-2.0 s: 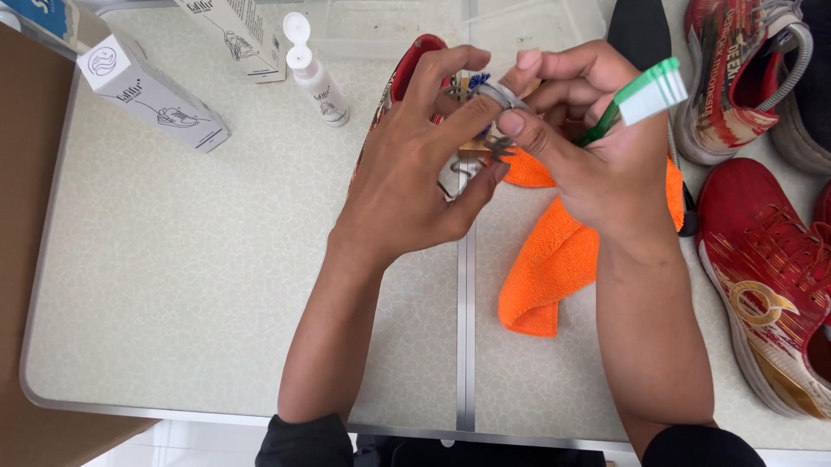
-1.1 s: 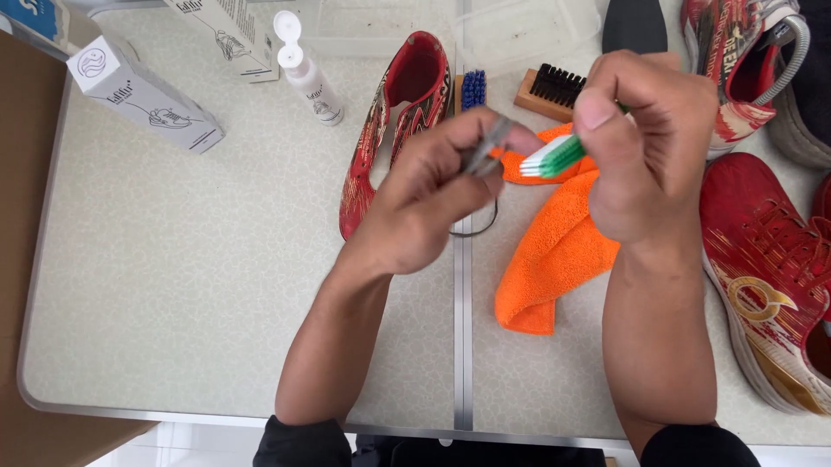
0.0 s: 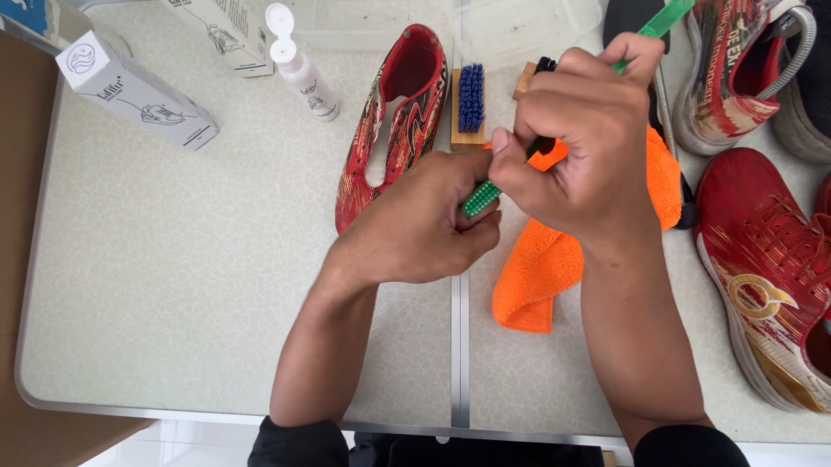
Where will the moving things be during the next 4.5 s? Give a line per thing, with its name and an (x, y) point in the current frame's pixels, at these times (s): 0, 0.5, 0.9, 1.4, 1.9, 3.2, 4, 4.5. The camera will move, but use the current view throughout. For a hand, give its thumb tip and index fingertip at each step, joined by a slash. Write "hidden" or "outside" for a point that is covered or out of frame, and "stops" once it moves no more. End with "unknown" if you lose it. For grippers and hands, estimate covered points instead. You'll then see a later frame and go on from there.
green toothbrush: (543, 145) (575, 122) (579, 108) (550, 139) (584, 109) (595, 108) (584, 111) (607, 96)
gray shoelace: (465, 208) (477, 195) (474, 192) (468, 208) (481, 192) (482, 189) (473, 191) (468, 180)
left hand: (487, 211)/(478, 211) (486, 212)/(537, 191) (486, 209)/(536, 184) (491, 209)/(488, 208) (490, 210)/(538, 187) (507, 215)/(554, 182) (499, 213)/(545, 188) (490, 211)/(534, 182)
right hand: (502, 131)/(541, 164) (528, 98)/(579, 143) (530, 94)/(572, 135) (505, 125)/(549, 158) (536, 95)/(578, 135) (543, 84)/(591, 131) (527, 90)/(570, 142) (551, 70)/(590, 118)

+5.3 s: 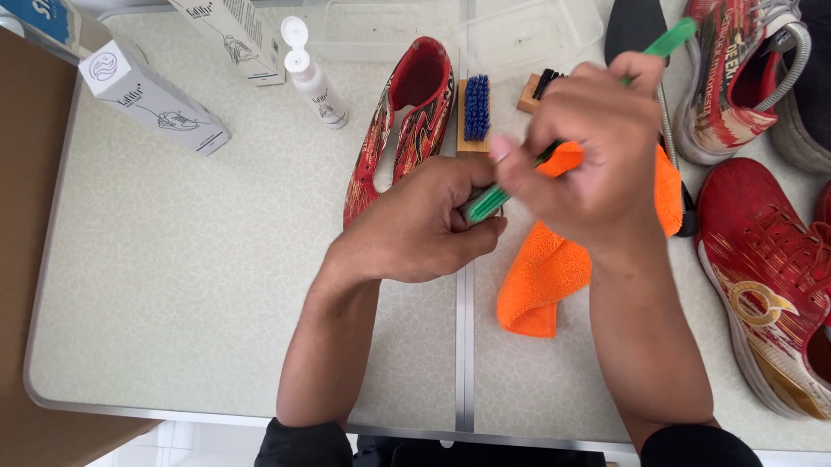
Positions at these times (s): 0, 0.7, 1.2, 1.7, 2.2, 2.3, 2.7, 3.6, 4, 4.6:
green toothbrush: (551, 150) (571, 145) (585, 132) (605, 116) (558, 157) (568, 148) (591, 141) (559, 155) (567, 148) (550, 151)
gray shoelace: (466, 211) (469, 210) (478, 207) (475, 197) (469, 221) (472, 219) (473, 211) (464, 205) (471, 207) (460, 214)
left hand: (499, 224)/(485, 223) (495, 230)/(468, 231) (501, 231)/(547, 206) (500, 221)/(538, 197) (502, 239)/(476, 239) (501, 242)/(466, 240) (502, 232)/(543, 205) (504, 226)/(489, 227) (512, 225)/(492, 225) (505, 222)/(492, 217)
right hand: (491, 136)/(551, 169) (504, 135)/(548, 172) (525, 112)/(569, 156) (545, 97)/(582, 142) (494, 143)/(544, 183) (503, 137)/(551, 175) (525, 108)/(570, 165) (492, 137)/(541, 165) (507, 123)/(555, 163) (487, 134)/(539, 168)

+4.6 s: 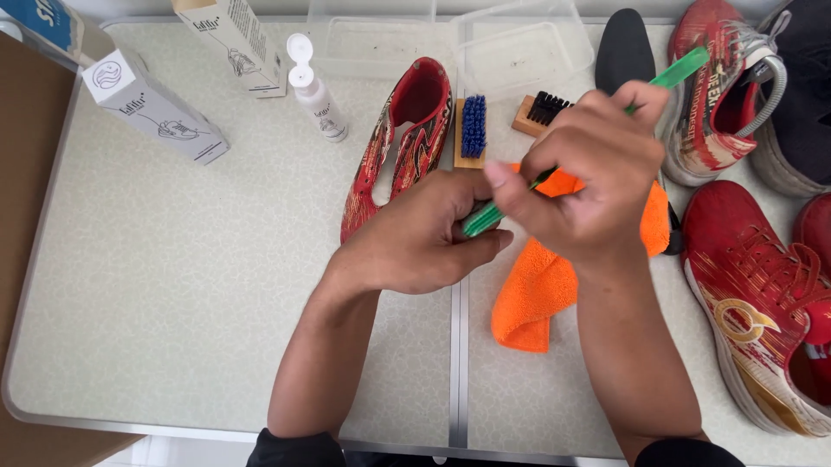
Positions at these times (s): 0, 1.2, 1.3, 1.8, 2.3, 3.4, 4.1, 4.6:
green toothbrush: (548, 173) (539, 167) (573, 137) (542, 175) (581, 138) (577, 138) (629, 149) (644, 158)
gray shoelace: (460, 230) (462, 208) (471, 201) (477, 213) (476, 209) (489, 142) (490, 116) (523, 139)
left hand: (503, 238)/(491, 234) (500, 228)/(491, 224) (497, 224)/(530, 199) (504, 240)/(529, 222) (515, 235)/(544, 210) (499, 164)/(523, 153) (511, 166)/(517, 128) (518, 173)/(549, 172)
right hand: (488, 155)/(536, 188) (497, 133)/(548, 176) (534, 100)/(575, 148) (527, 113)/(565, 163) (537, 111)/(572, 160) (501, 137)/(503, 146) (540, 120)/(531, 109) (563, 122)/(561, 92)

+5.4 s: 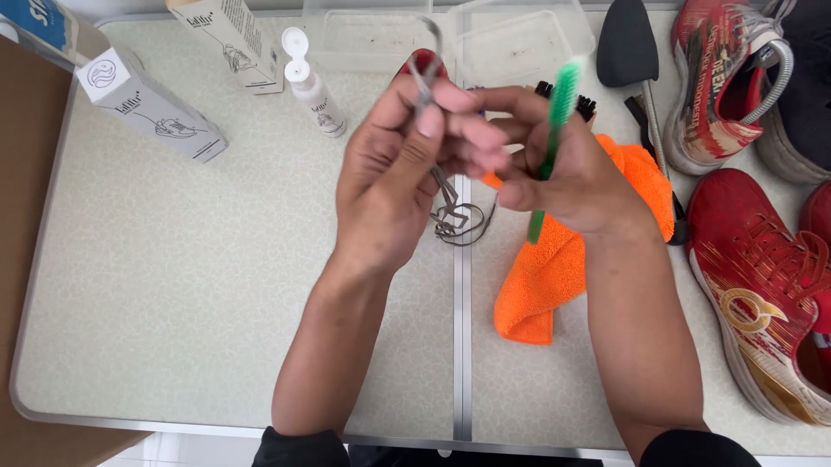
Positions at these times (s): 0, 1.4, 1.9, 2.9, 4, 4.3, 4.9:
green toothbrush: (551, 150) (465, 223) stops
gray shoelace: (432, 143) (427, 151) (495, 135) (463, 139) (481, 154) (466, 161) (487, 112)
left hand: (434, 115)/(467, 105) (403, 92)/(416, 41) (410, 86)/(331, 32) (410, 89)/(432, 120) (493, 168)/(523, 102) (457, 167)/(443, 194) (397, 98)/(401, 148)
right hand: (503, 197)/(464, 103) (433, 201)/(433, 214) (510, 139)/(488, 159) (512, 192)/(465, 198) (492, 171)/(469, 170) (501, 163)/(485, 146) (549, 99)/(553, 122)

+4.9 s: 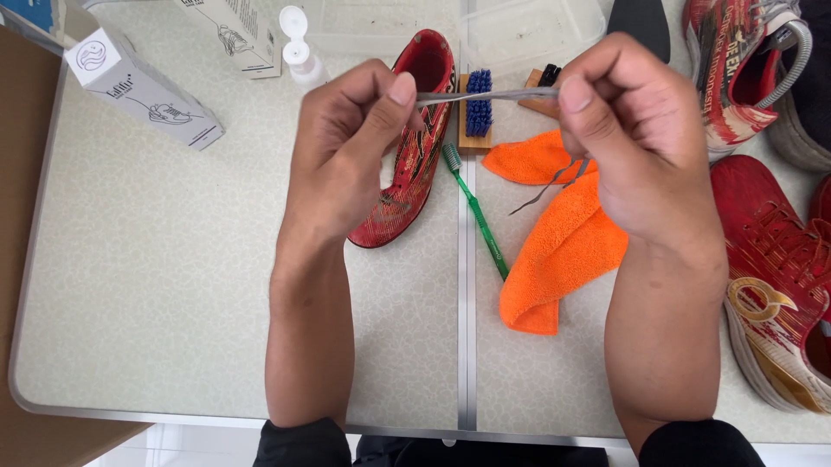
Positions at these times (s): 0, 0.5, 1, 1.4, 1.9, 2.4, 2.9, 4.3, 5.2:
gray shoelace: (500, 95) (512, 109) (445, 136) (434, 103) (431, 160) (408, 115) (419, 106) (525, 161) (422, 127)
left hand: (406, 80)/(409, 133) (483, 156)/(494, 188) (444, 115)/(479, 124) (434, 142)/(468, 192) (459, 238)/(500, 252) (336, 71)/(375, 32) (318, 72)/(372, 58) (520, 162)/(504, 208) (402, 70)/(478, 94)
right hand: (566, 80)/(568, 105) (566, 73)/(562, 102) (414, 205)/(436, 175) (435, 172)/(460, 191) (436, 177)/(427, 185) (475, 147)/(499, 178) (492, 107)/(491, 156) (517, 145)/(531, 172) (488, 106)/(485, 133)

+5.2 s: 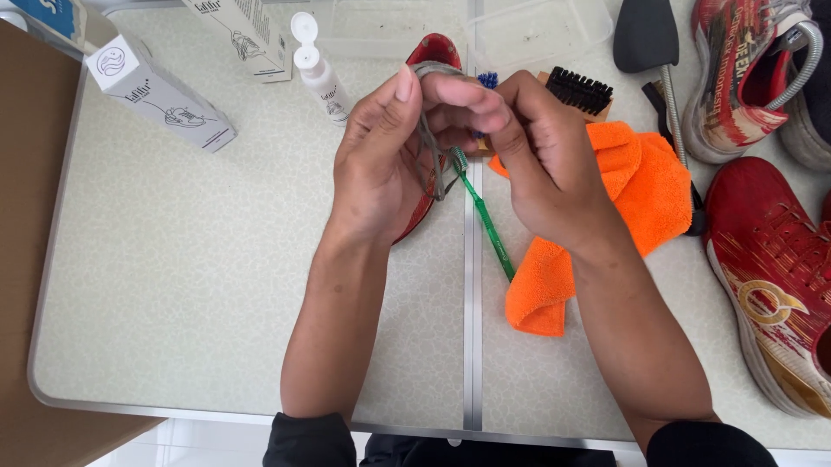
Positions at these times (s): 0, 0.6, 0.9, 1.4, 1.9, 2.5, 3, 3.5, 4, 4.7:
green toothbrush: (483, 213) (483, 213) (483, 213) (483, 213) (483, 213) (483, 213) (483, 213) (483, 213) (485, 225) (564, 78)
gray shoelace: (427, 130) (457, 74) (456, 74) (418, 62) (482, 130) (503, 124) (512, 110) (506, 111) (480, 82) (469, 80)
left hand: (408, 75)/(482, 98) (461, 92)/(515, 59) (469, 92)/(511, 48) (423, 79)/(474, 70) (485, 139)/(501, 194) (490, 134)/(487, 145) (491, 126)/(500, 115) (491, 126)/(519, 113) (474, 114)/(493, 48) (483, 113)/(492, 39)
right hand: (492, 109)/(490, 136) (473, 110)/(449, 121) (472, 119)/(445, 124) (452, 150)/(454, 134) (499, 124)/(486, 117) (530, 113)/(506, 118) (546, 87)/(521, 89) (532, 91)/(517, 102) (466, 221)/(468, 184) (568, 93)/(580, 50)

